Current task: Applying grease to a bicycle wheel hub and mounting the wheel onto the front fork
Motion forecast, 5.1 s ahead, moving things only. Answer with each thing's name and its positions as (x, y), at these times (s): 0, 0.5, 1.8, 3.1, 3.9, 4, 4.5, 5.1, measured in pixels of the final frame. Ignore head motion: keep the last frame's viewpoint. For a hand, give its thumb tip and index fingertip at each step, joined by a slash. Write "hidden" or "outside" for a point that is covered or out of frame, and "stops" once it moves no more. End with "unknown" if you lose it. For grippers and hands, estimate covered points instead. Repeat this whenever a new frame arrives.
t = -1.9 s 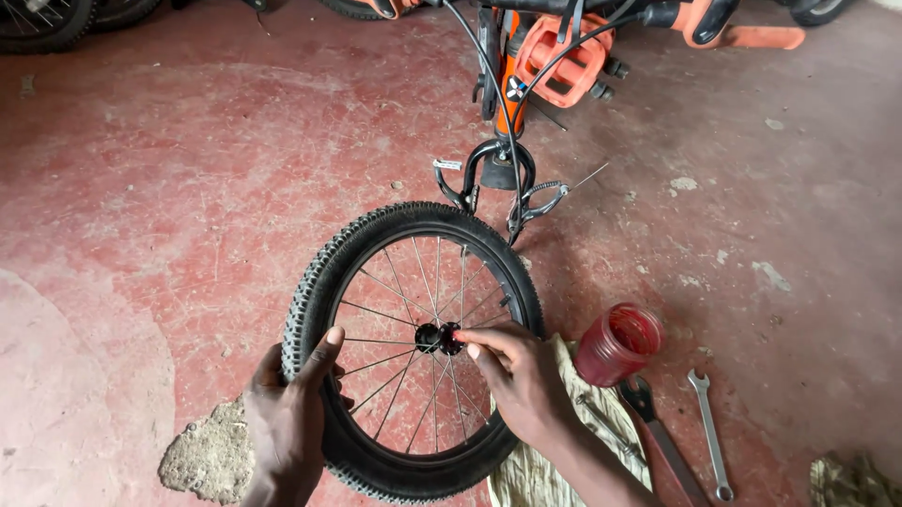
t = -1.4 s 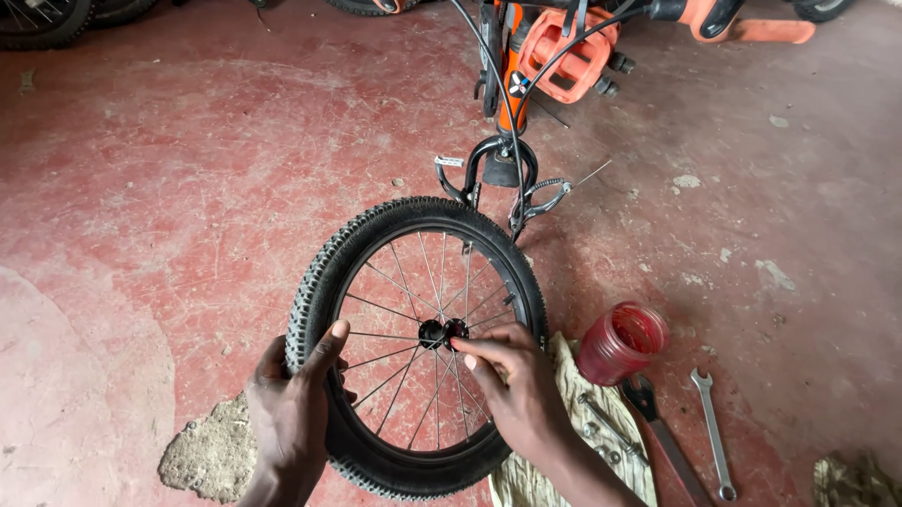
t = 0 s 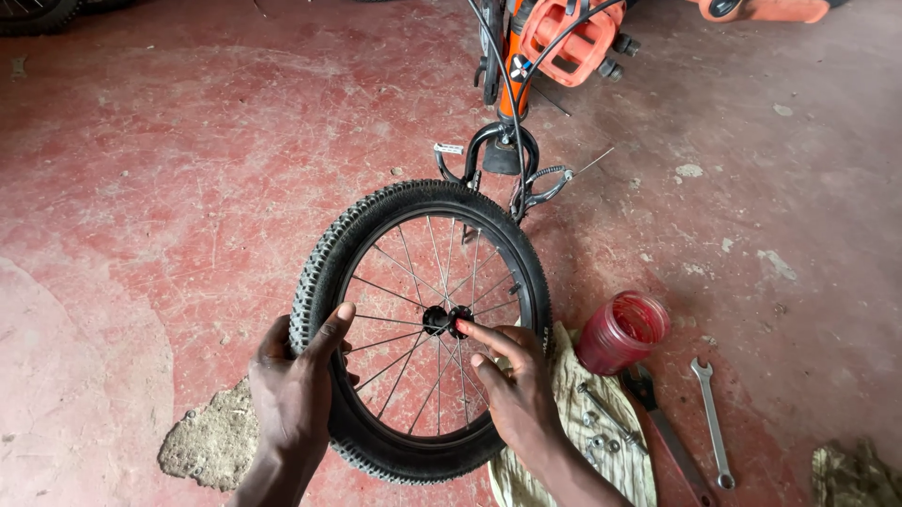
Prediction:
right hand: (476, 365)/(460, 330) (484, 374)/(468, 345) (551, 447)/(544, 423) (443, 362)/(457, 317) (439, 372)/(447, 327) (448, 372)/(446, 332) (563, 418)/(561, 395) (574, 457)/(554, 412)

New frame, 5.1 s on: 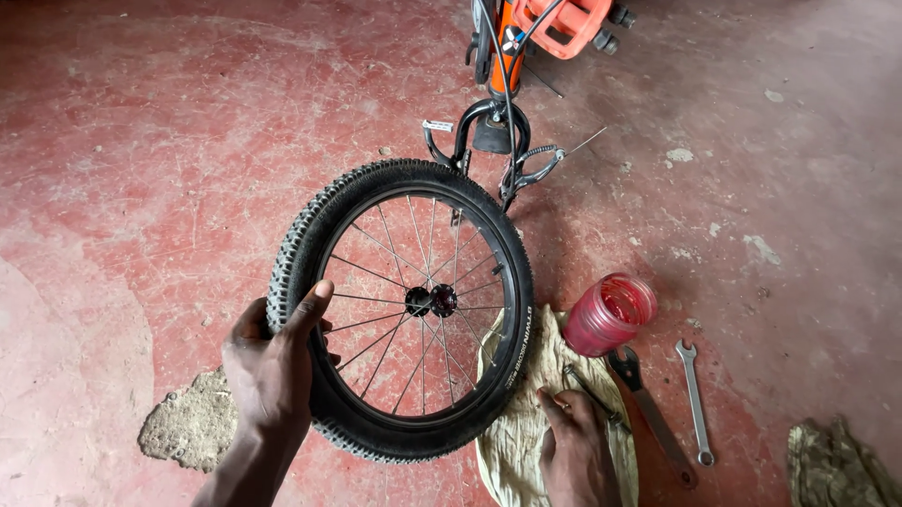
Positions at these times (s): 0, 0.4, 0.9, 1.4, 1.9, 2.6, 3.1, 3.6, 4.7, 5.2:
right hand: (558, 437)/(540, 393) (554, 422)/(557, 400) (559, 429)/(542, 400) (540, 423)/(548, 409) (530, 388)/(528, 386) (543, 383)/(532, 375) (509, 356)/(505, 336) (479, 337)/(459, 306) (592, 343)/(625, 307) (628, 352)/(623, 329)

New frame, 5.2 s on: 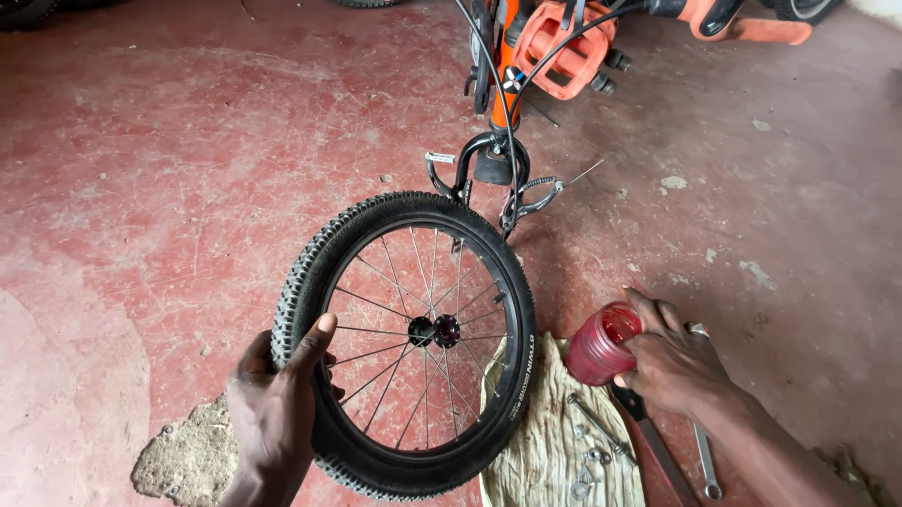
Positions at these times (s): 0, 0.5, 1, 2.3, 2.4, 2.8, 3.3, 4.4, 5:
black spoked bicycle wheel: (413, 342) (399, 321) (396, 316) (404, 314) (403, 314) (402, 316) (401, 313) (420, 356) (420, 357)
left hand: (321, 323)/(321, 343) (315, 308)/(310, 327) (319, 303)/(307, 319) (332, 299)/(309, 320) (332, 301)/(309, 318) (334, 300)/(310, 319) (332, 297)/(311, 319) (354, 301)/(327, 339) (361, 301)/(331, 337)
right hand: (627, 379)/(622, 356) (627, 380)/(619, 353) (634, 391)/(632, 336) (514, 446)/(490, 424) (511, 444)/(495, 424) (521, 447)/(519, 422) (520, 448)/(506, 429) (487, 404)/(463, 357) (495, 412)/(471, 359)

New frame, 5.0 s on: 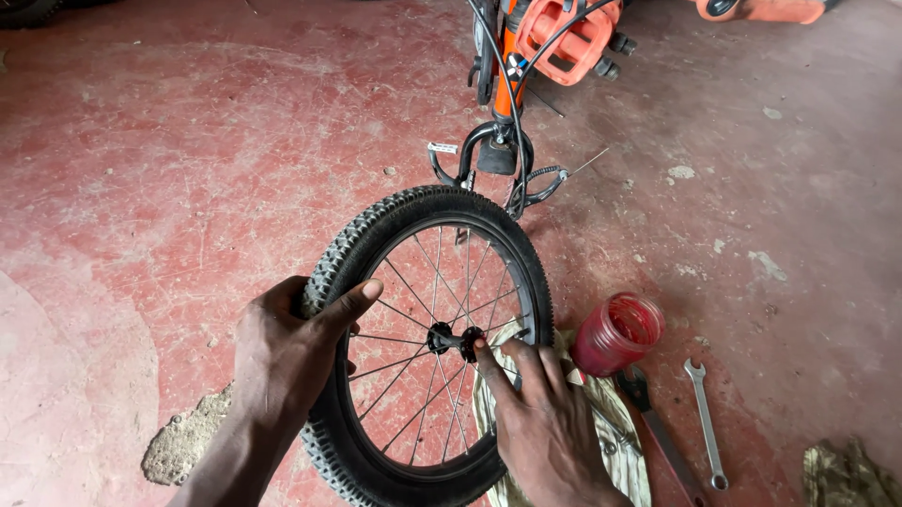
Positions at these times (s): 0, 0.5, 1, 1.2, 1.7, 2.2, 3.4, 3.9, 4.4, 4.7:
black spoked bicycle wheel: (433, 346) (435, 346) (434, 344) (435, 345) (437, 345) (437, 348) (436, 350) (422, 347) (406, 326) (411, 327)
left hand: (373, 291)/(343, 327) (376, 293)/(340, 329) (374, 293)/(343, 329) (375, 291)/(345, 325) (377, 292)/(345, 329) (378, 292)/(348, 327) (370, 294)/(342, 331) (349, 297)/(333, 324) (340, 280)/(316, 316) (353, 279)/(326, 310)
right hand: (507, 402)/(482, 349) (507, 408)/(478, 358) (503, 400)/(491, 372) (508, 401)/(491, 359) (500, 397)/(482, 365) (508, 387)/(481, 344) (495, 406)/(501, 351) (576, 453)/(561, 417) (565, 463)/(538, 414) (562, 467)/(525, 417)

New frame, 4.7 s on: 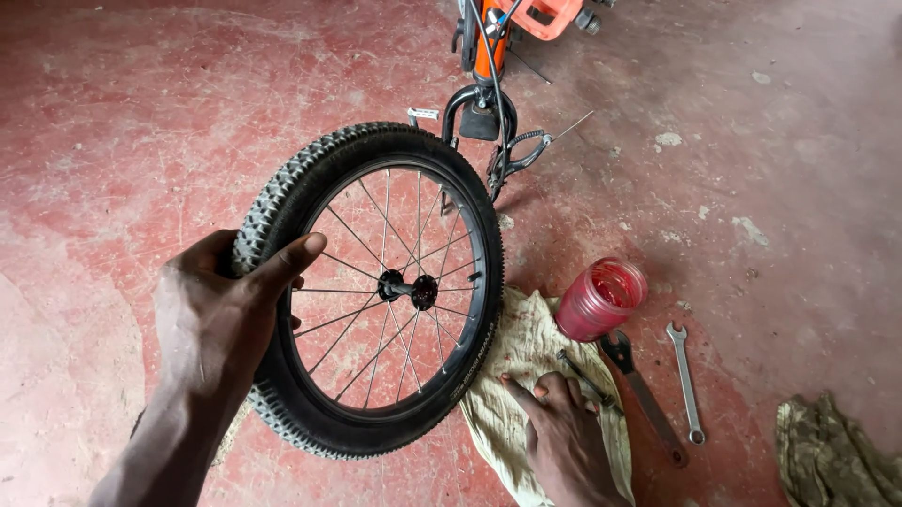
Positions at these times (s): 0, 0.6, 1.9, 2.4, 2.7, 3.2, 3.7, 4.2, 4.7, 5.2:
black spoked bicycle wheel: (381, 292) (376, 294) (382, 290) (382, 291) (375, 293) (405, 238) (423, 203) (428, 206) (432, 207) (425, 217)
left hand: (316, 243)/(291, 276) (310, 245)/(280, 285) (323, 244)/(287, 289) (317, 245)/(290, 283) (309, 252)/(274, 297) (381, 222)/(333, 192) (380, 141)/(342, 90) (383, 147)/(348, 93) (387, 148)/(355, 96) (327, 249)/(301, 191)
right hand: (542, 427)/(506, 381) (473, 354)/(468, 317) (398, 335)/(428, 290) (411, 351)/(407, 297) (500, 367)/(486, 343) (512, 436)/(529, 382) (494, 428)/(486, 396) (445, 438)/(415, 412) (437, 421)/(449, 414) (487, 400)/(491, 400)

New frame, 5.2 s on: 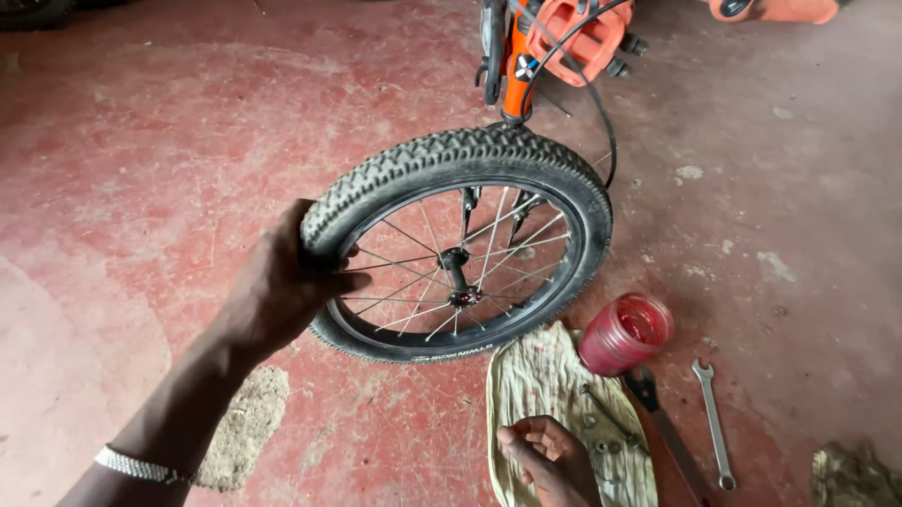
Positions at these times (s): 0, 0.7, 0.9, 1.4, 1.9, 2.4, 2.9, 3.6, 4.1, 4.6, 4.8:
black spoked bicycle wheel: (457, 255) (463, 339) (463, 335) (463, 339) (463, 340) (456, 345) (427, 276) (450, 251) (477, 268) stops
cream wrinkled cloth: (571, 424) (571, 424) (571, 424) (571, 424) (571, 424) (571, 424) (571, 424) (571, 424) (571, 424) (582, 481) (584, 494)
left hand: (362, 284)/(342, 229) (465, 239)/(463, 217) (469, 239)/(465, 216) (468, 242)/(465, 218) (473, 240)/(462, 220) (472, 239)/(471, 219) (486, 187)/(489, 172) (474, 222)/(458, 168) (506, 502)/(488, 494) (474, 485)/(480, 483) outside
right hand: (509, 439)/(512, 438) (516, 449)/(522, 416) (499, 411)/(500, 371) (518, 422)/(487, 364) (503, 428)/(482, 375) (535, 427)/(547, 399) unknown

